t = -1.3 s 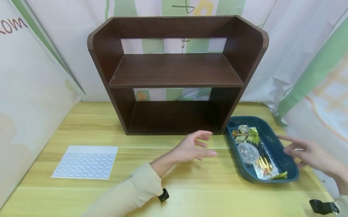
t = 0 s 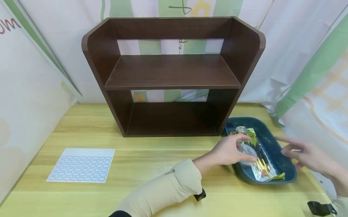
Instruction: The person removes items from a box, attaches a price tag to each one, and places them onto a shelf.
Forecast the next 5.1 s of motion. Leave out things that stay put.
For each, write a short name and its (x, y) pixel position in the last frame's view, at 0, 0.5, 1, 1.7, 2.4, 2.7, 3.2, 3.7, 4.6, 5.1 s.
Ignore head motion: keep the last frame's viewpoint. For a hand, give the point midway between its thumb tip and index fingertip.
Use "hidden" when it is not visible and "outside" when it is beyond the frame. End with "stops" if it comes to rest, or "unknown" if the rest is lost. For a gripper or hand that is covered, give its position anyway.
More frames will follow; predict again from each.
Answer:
clear round jar of metal pins: (247, 153) (250, 153) (250, 155) (251, 156) (258, 151) (246, 153) (211, 151) (187, 153) (161, 154) (161, 154)
left hand: (262, 149) (264, 153) (259, 156) (260, 157) (270, 150) (259, 152) (224, 150) (200, 151) (174, 152) (173, 151)

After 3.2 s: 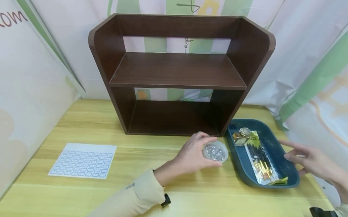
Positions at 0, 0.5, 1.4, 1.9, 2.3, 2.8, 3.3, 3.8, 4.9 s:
clear round jar of metal pins: (215, 153) (190, 153) (164, 153) (163, 153) (163, 153) (162, 153) (159, 154) stops
left hand: (228, 151) (204, 152) (177, 152) (176, 151) (176, 151) (175, 151) (153, 146) (110, 143) (71, 160)
right hand: (288, 147) (288, 147) (288, 146) (287, 147) (287, 147) (288, 147) (281, 144) (236, 134) (152, 137)

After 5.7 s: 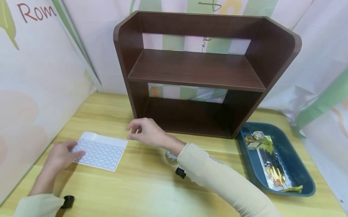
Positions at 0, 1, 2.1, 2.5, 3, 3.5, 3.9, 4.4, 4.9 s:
white sheet of blue-bordered labels: (100, 151) (109, 153) (113, 153) (112, 153) (111, 154) (111, 155) (112, 156) (112, 160) (113, 159)
left hand: (87, 148) (104, 137) (110, 131) (110, 131) (109, 131) (109, 132) (110, 132) (110, 134) (107, 134)
right hand: (134, 134) (120, 125) (117, 125) (116, 127) (115, 129) (115, 128) (114, 129) (116, 131) (119, 135)

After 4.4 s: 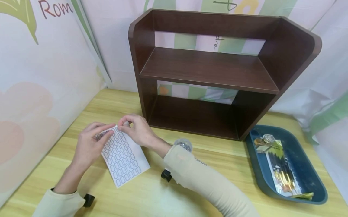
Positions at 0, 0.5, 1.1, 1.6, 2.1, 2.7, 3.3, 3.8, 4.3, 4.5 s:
white sheet of blue-bordered labels: (122, 155) (124, 155) (114, 156) (108, 154) stops
small price sticker: (117, 127) (119, 130) (133, 131) (163, 133) (182, 143) (184, 146) stops
left hand: (120, 130) (117, 130) (104, 132) (97, 138) (91, 143) (113, 136) (169, 146) (185, 147) (190, 147) (191, 148)
right hand: (126, 128) (128, 131) (141, 130) (172, 131) (191, 142) (193, 145) (194, 145) (213, 133) (311, 85) (340, 64)

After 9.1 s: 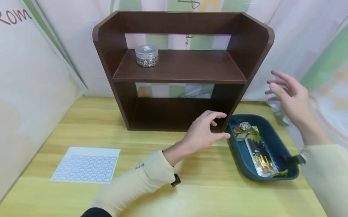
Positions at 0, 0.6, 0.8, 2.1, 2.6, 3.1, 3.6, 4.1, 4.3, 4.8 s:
small amber glass perfume bottle: (243, 131) (243, 131) (243, 132) (245, 136) (247, 137) (250, 134) (244, 133) (223, 138) (211, 141) (188, 148)
left hand: (236, 126) (251, 135) (252, 135) (255, 138) (257, 140) (261, 133) (255, 134) (234, 140) (223, 143) (200, 149)
right hand: (278, 79) (283, 135) (284, 138) (287, 142) (287, 142) (286, 142) (287, 142) (286, 141) stops

